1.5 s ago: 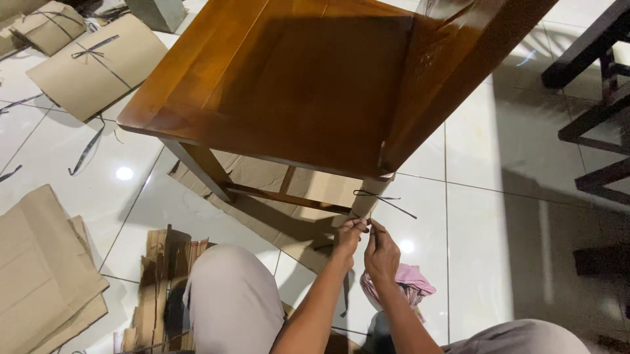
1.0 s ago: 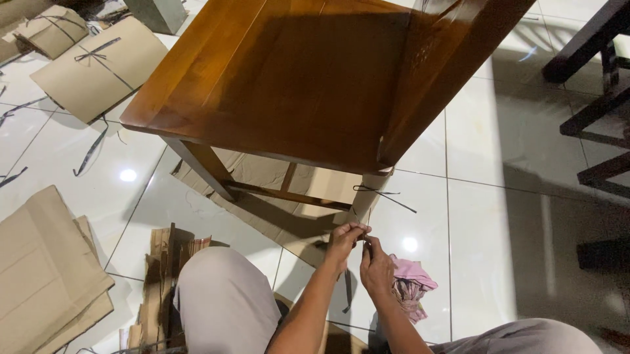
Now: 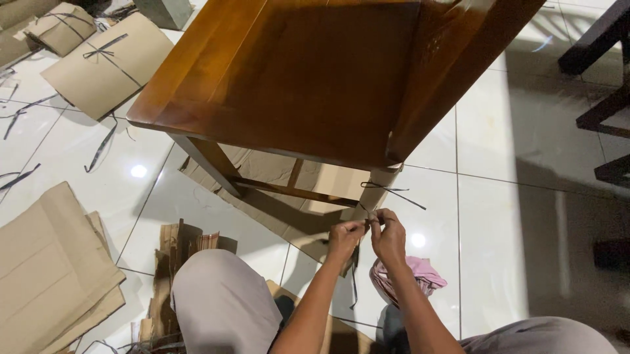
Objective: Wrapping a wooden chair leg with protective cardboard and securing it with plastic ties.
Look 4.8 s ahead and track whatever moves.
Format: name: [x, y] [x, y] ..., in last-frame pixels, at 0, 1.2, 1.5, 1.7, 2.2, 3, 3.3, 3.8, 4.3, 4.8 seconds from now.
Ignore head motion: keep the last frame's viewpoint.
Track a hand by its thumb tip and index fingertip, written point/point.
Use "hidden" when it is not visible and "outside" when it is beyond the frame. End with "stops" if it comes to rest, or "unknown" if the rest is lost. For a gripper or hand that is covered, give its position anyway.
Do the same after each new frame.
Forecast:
left hand: [364, 229]/[365, 226] [353, 211]/[359, 211] [357, 212]/[361, 217] [361, 220]/[365, 224] [342, 216]/[339, 220] [350, 189]/[345, 187] [346, 187]/[345, 194] [337, 202]/[328, 203] [339, 212]/[337, 204] [333, 187]/[335, 190]
right hand: [370, 217]/[372, 218] [367, 223]/[362, 226] [368, 222]/[367, 219] [365, 226]/[365, 224] [361, 223]/[368, 220] [371, 227]/[367, 222] [375, 224]/[371, 220] [379, 227]/[371, 215] [367, 211]/[370, 210] [367, 216]/[362, 214]

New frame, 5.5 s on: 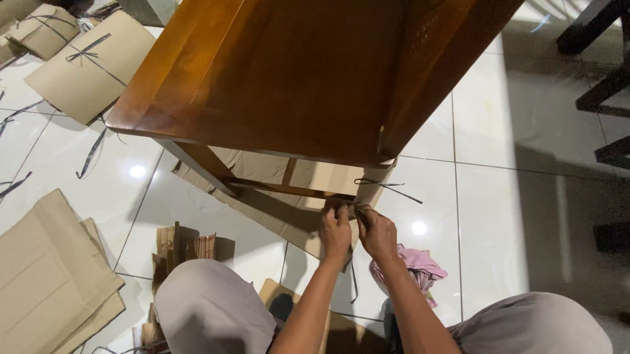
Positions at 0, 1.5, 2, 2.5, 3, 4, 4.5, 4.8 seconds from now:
black plastic tie: [353, 277] [353, 277] [353, 277] [353, 277] [353, 277] [351, 257] [348, 254] [348, 250]
left hand: [341, 210]/[343, 217] [361, 207]/[355, 207] [359, 207]/[354, 210] [360, 209]/[356, 210] [354, 208]/[351, 204] [338, 195]/[339, 193] [354, 246]/[348, 246] [338, 230]/[336, 230]
right hand: [357, 217]/[362, 221] [363, 212]/[363, 211] [364, 215]/[363, 213] [361, 216]/[359, 214] [369, 218]/[367, 213] [354, 272]/[355, 259] [351, 259]/[350, 254] [355, 261]/[355, 259]

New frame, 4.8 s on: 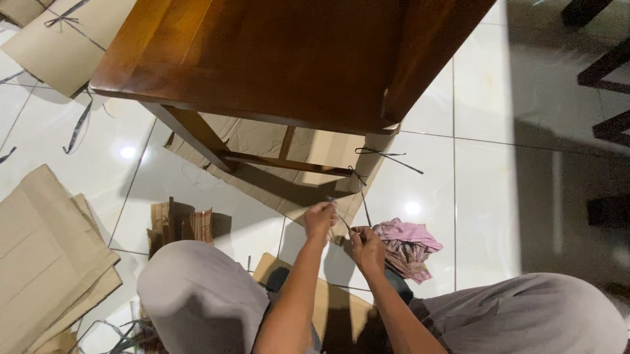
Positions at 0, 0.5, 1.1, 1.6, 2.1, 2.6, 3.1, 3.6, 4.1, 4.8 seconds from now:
black plastic tie: [345, 223] [349, 214] [362, 213] [373, 173] [359, 182] [352, 190] [358, 201] [350, 207] [356, 215] [351, 209]
left hand: [334, 205]/[332, 205] [318, 197]/[315, 199] [347, 205]/[345, 205] [346, 183]/[344, 188] [335, 176]/[341, 174] [340, 199]/[340, 201] [361, 194]/[356, 193] [358, 196]/[352, 196] [354, 203]/[353, 203] [345, 206]/[349, 205]
right hand: [352, 235]/[352, 233] [378, 231]/[380, 231] [376, 220]/[371, 222] [390, 173]/[387, 174] [374, 163]/[376, 168] [373, 183]/[370, 188] [362, 203]/[363, 203] [350, 214]/[355, 211] [355, 219]/[357, 221] [352, 195]/[356, 204]

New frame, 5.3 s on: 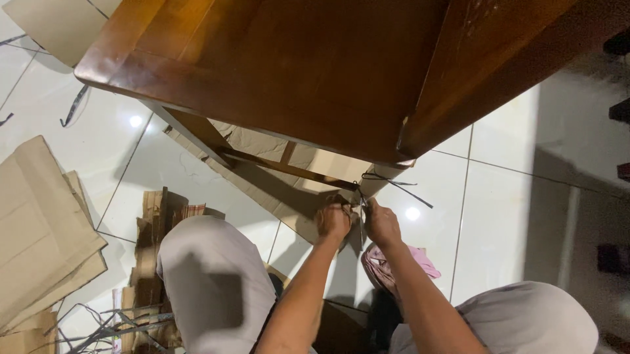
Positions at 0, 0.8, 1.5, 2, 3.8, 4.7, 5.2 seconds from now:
left hand: [345, 203]/[343, 214] [350, 215]/[351, 216] [353, 206]/[352, 211] [356, 203]/[349, 208] [339, 216]/[338, 208] [344, 191]/[346, 194] [344, 200]/[340, 202]
right hand: [367, 210]/[367, 207] [358, 224]/[358, 210] [356, 222]/[359, 219] [356, 212]/[357, 218] [365, 218]/[365, 212] [351, 217]/[348, 223] [367, 211]/[365, 211]

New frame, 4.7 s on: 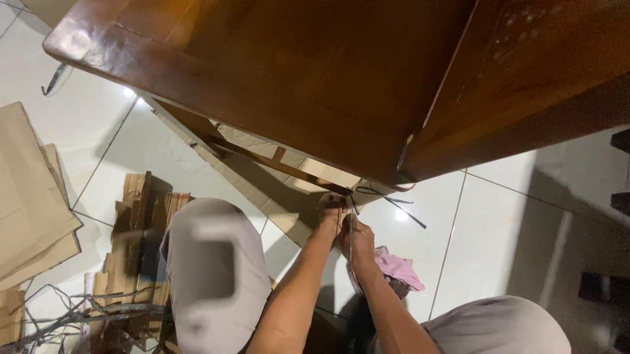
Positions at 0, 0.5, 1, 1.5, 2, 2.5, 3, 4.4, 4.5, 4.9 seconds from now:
left hand: [340, 194]/[341, 197] [340, 205]/[336, 207] [344, 209]/[348, 217] [346, 221]/[348, 221] [345, 216]/[344, 224] [348, 214]/[343, 224] [349, 212]/[347, 221] [340, 225]/[345, 222] [343, 222]/[346, 221] [349, 215]/[347, 228]
right hand: [346, 224]/[342, 229] [362, 218]/[359, 217] [358, 216]/[355, 222] [356, 224]/[355, 218] [349, 223]/[350, 218] [352, 221]/[354, 221] [354, 218]/[357, 221] [349, 223]/[350, 221] stops

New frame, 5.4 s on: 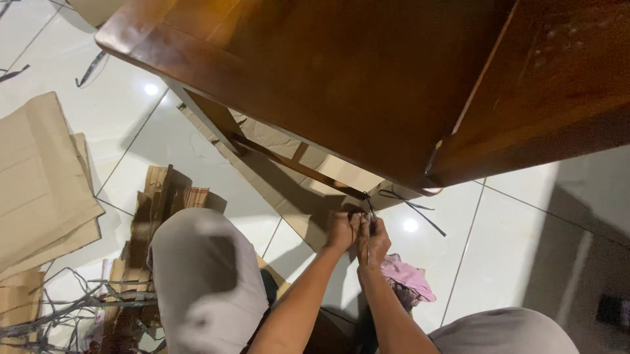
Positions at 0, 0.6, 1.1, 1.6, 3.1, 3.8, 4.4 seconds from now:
black plastic tie: [361, 218] [360, 222] [360, 225] [361, 225] [363, 215] [357, 206] [364, 209]
left hand: [358, 210]/[354, 226] [360, 210]/[354, 220] [360, 212]/[359, 219] [364, 215]/[361, 219] [358, 210]/[353, 203] [346, 194]/[347, 199] [371, 176]/[370, 180]
right hand: [362, 218]/[364, 220] [362, 223]/[367, 225] [363, 223]/[369, 223] [359, 224]/[366, 223] [363, 223]/[363, 223] [355, 220]/[358, 223] [370, 212]/[373, 211]

